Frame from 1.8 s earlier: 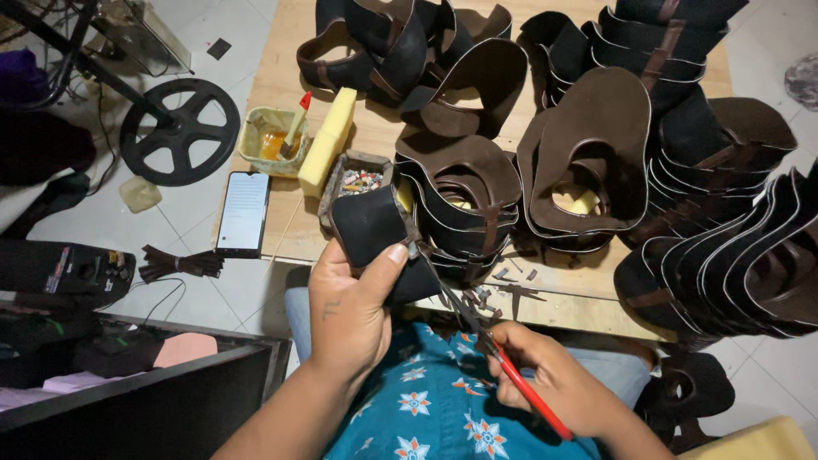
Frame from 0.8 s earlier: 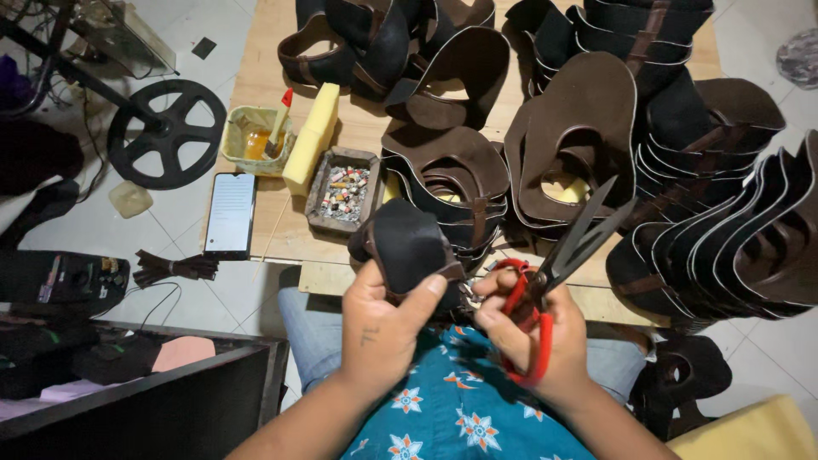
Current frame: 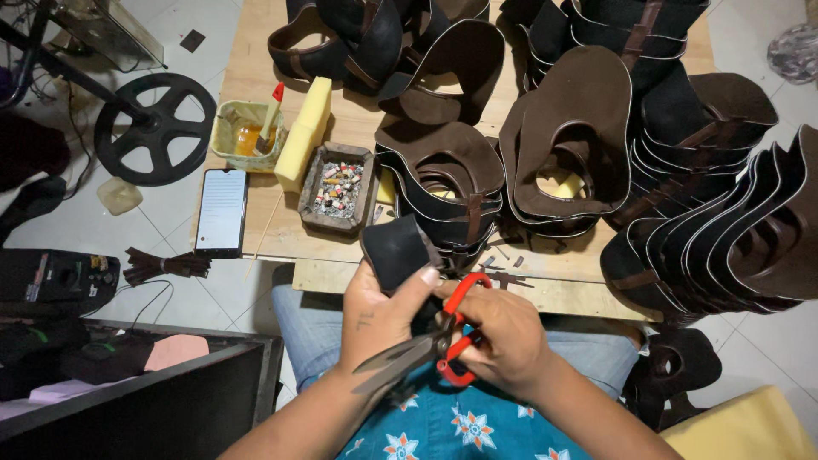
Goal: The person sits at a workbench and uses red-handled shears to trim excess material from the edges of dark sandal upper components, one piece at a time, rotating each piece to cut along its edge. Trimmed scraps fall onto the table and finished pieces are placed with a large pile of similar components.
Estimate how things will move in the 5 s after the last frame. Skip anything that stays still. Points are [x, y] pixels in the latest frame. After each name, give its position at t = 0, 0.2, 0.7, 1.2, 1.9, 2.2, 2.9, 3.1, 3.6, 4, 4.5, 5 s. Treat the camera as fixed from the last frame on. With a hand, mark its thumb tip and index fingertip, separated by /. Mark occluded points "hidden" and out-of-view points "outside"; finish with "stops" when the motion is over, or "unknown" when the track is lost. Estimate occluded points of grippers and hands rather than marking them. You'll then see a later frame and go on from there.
red-handled shears: [437, 342] [460, 330] [483, 331] [476, 325] [474, 323] [471, 320] [483, 326] [483, 326] [480, 326] [487, 324] [585, 259] [556, 181]
black sandal upper with brown lining: [399, 253] [384, 251] [376, 254] [386, 264] [410, 243] [416, 248] [395, 241] [400, 246] [404, 248] [409, 242] [447, 201] [577, 127]
left hand: [430, 274]/[422, 250] [414, 262]/[409, 237] [407, 262]/[400, 224] [417, 268]/[407, 230] [435, 278]/[411, 219] [442, 286]/[420, 232] [441, 277]/[420, 234] [437, 276]/[418, 230] [436, 272]/[416, 231] [439, 276]/[418, 233] [465, 329]/[482, 304] [438, 242]/[427, 200]
right hand: [438, 332]/[454, 302] [453, 367]/[462, 305] [485, 366]/[484, 350] [483, 355]/[470, 347] [472, 354]/[465, 337] [469, 352]/[462, 334] [471, 365]/[470, 318] [476, 359]/[470, 333] [472, 361]/[469, 323] [478, 362]/[479, 337] [515, 318]/[527, 262] [566, 215]/[585, 187]

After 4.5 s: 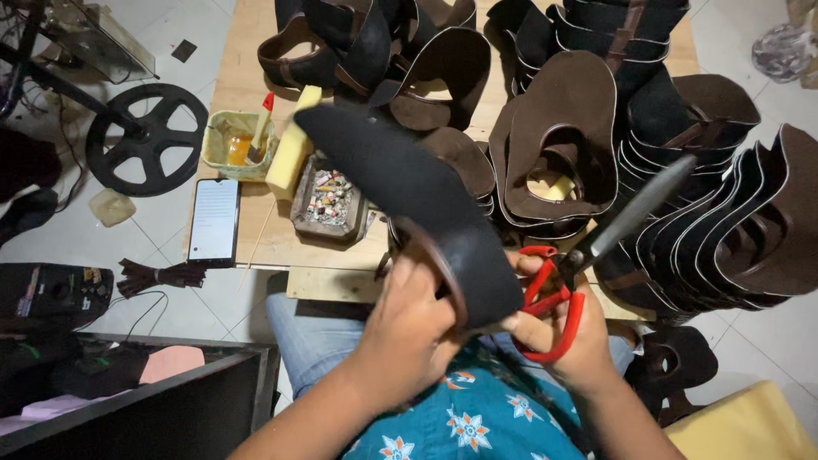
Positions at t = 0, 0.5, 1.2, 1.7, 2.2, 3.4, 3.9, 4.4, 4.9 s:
red-handled shears: [575, 261] [546, 184] [436, 206] [544, 173] [488, 294] [467, 328] [460, 326] [461, 322] [537, 249]
black sandal upper with brown lining: [428, 211] [562, 132] [525, 137] stops
black sandal upper with brown lining: [460, 160] [460, 160] [421, 159] [437, 172] [368, 243] [371, 241] [367, 242] [379, 243] [390, 248]
left hand: [458, 334]/[474, 308] [430, 247]/[417, 207] [422, 261]/[422, 249] [440, 278]/[394, 215] [412, 293]/[390, 233] [401, 281]/[385, 225] [399, 285]/[388, 225] [408, 289]/[388, 225] [428, 308]/[417, 259]
right hand: [508, 321]/[519, 265] [557, 218]/[575, 189] [475, 223]/[464, 194] [499, 210]/[521, 168] [488, 326]/[464, 292] [481, 356]/[456, 348] [497, 350]/[454, 362] [504, 344]/[453, 354] [484, 297]/[495, 259]

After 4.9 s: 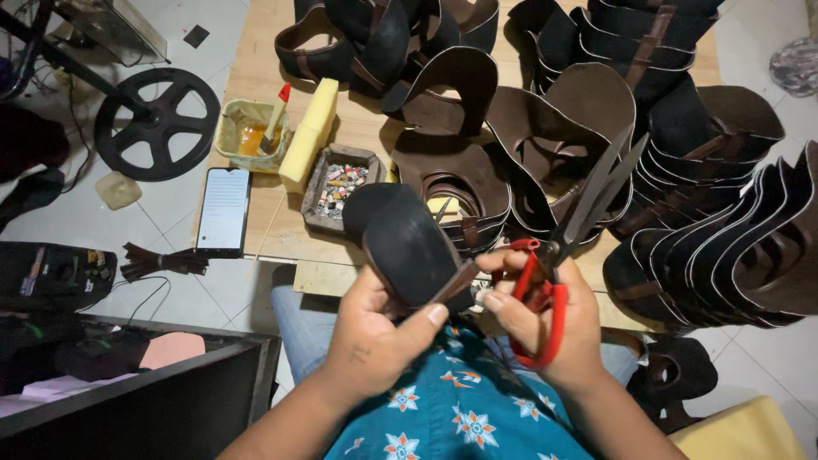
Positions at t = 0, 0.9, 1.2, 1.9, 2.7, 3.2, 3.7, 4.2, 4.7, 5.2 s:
red-handled shears: [553, 256] [474, 335] [480, 326] [509, 257] [464, 327] [462, 329] [461, 332] [464, 328] [478, 337] [488, 322]
black sandal upper with brown lining: [409, 249] [361, 241] [372, 244] [409, 263] [352, 236] [380, 264] [387, 272] [397, 272] [375, 256] [383, 258]
left hand: [441, 310]/[432, 260] [394, 259]/[386, 240] [404, 266]/[399, 246] [436, 300]/[441, 280] [388, 256]/[382, 236] [409, 272]/[384, 225] [417, 286]/[395, 229] [429, 299]/[409, 240] [422, 289]/[400, 239] [428, 304]/[407, 239]
right hand: [497, 302]/[510, 264] [475, 386]/[462, 335] [469, 368]/[472, 327] [468, 305]/[479, 270] [474, 372]/[468, 353] [467, 364]/[457, 353] [461, 363]/[451, 345] [471, 361]/[455, 350] [470, 367]/[459, 327] [477, 350]/[475, 329]

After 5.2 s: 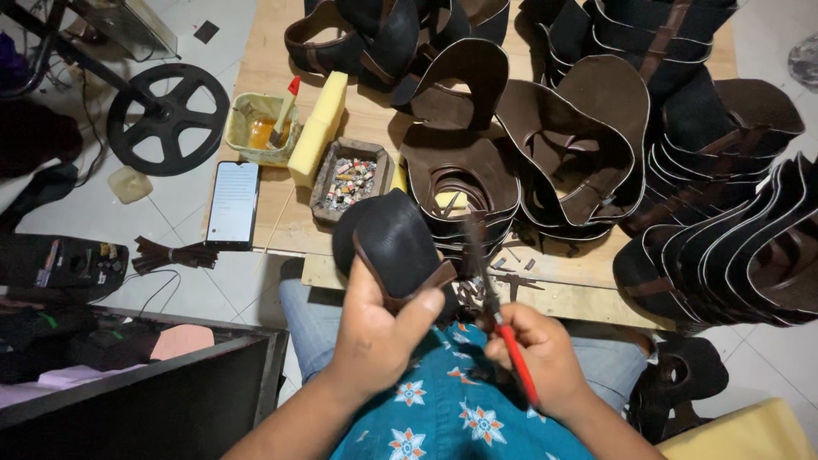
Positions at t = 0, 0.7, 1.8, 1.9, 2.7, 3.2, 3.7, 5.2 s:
red-handled shears: [496, 317] [621, 179] [482, 198] [476, 200] [528, 290] [497, 328] [498, 326] [545, 271]
black sandal upper with brown lining: hidden [640, 109] [599, 86] stops
black sandal upper with brown lining: [460, 170] [460, 170] [448, 171] [451, 173] [420, 231] [402, 226] [420, 226] [416, 213]
left hand: [436, 297]/[415, 232] [440, 259]/[440, 221] [442, 243]/[452, 226] [442, 246]/[455, 229] [442, 276]/[443, 227] [426, 249]/[417, 207] [439, 260]/[436, 212] [426, 271]/[432, 225]
right hand: [484, 345]/[483, 324] [613, 206]/[636, 174] [503, 236]/[506, 200] [490, 236]/[495, 201] [526, 335]/[499, 284] [497, 368]/[487, 347] [509, 373]/[484, 348] [510, 334]/[509, 284]

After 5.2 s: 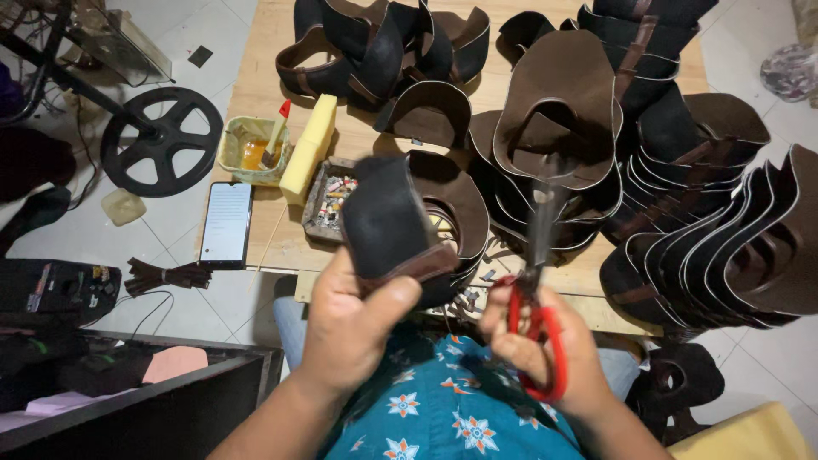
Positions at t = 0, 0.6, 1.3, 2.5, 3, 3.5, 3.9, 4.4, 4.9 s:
red-handled shears: [530, 281] [517, 287] [476, 331] [486, 334] [485, 330] [621, 238] [553, 180] [514, 210] [562, 270]
black sandal upper with brown lining: [394, 230] [400, 240] [395, 241] [402, 234] [406, 236] [515, 176] [540, 77] [503, 101] [503, 101]
black sandal upper with brown lining: [452, 194] [452, 194] [452, 194] [452, 194] [452, 194] [452, 194] [452, 194] [445, 216] [409, 245]
left hand: [413, 284]/[417, 239] [449, 294]/[446, 281] [433, 277]/[425, 240] [438, 280]/[411, 212] [442, 280]/[413, 215] [486, 314]/[461, 246] [436, 289]/[432, 247] [426, 290]/[415, 272] [456, 324]/[457, 258]
right hand: [499, 343]/[496, 295] [469, 331]/[482, 285] [467, 368]/[469, 352] [479, 371]/[466, 323] [481, 366]/[470, 340] [545, 290]/[549, 252] [548, 215]/[557, 177] [480, 246]/[497, 218] [529, 310]/[526, 270]

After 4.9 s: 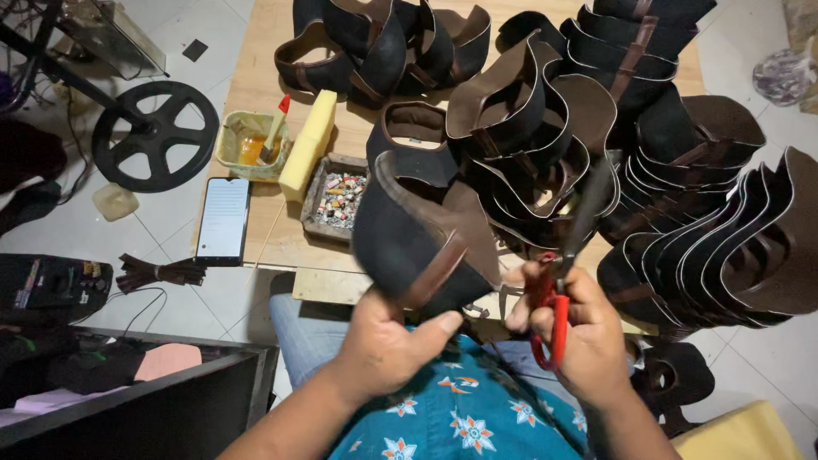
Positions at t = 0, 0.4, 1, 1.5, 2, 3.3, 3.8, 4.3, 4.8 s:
red-handled shears: [562, 268] [496, 337] [489, 338] [489, 338] [490, 340] [480, 332] [476, 331] stops
black sandal upper with brown lining: [419, 240] [409, 236] [407, 231] [410, 239] [424, 251] [400, 240] [403, 242] [418, 253] [420, 253]
left hand: [458, 322]/[459, 255] [437, 282]/[420, 225] [435, 282]/[421, 230] [402, 270]/[402, 213] [425, 283]/[429, 233] [419, 264]/[419, 233] [428, 267]/[407, 214] [440, 281]/[420, 225] [442, 279]/[421, 227]
right hand: [530, 308]/[526, 269] [502, 380]/[485, 353] [500, 386]/[475, 360] [499, 379]/[478, 362] [521, 374]/[477, 367] [470, 374]/[480, 344] [479, 377]/[473, 354] [477, 363]/[470, 353] [475, 356]/[462, 341]

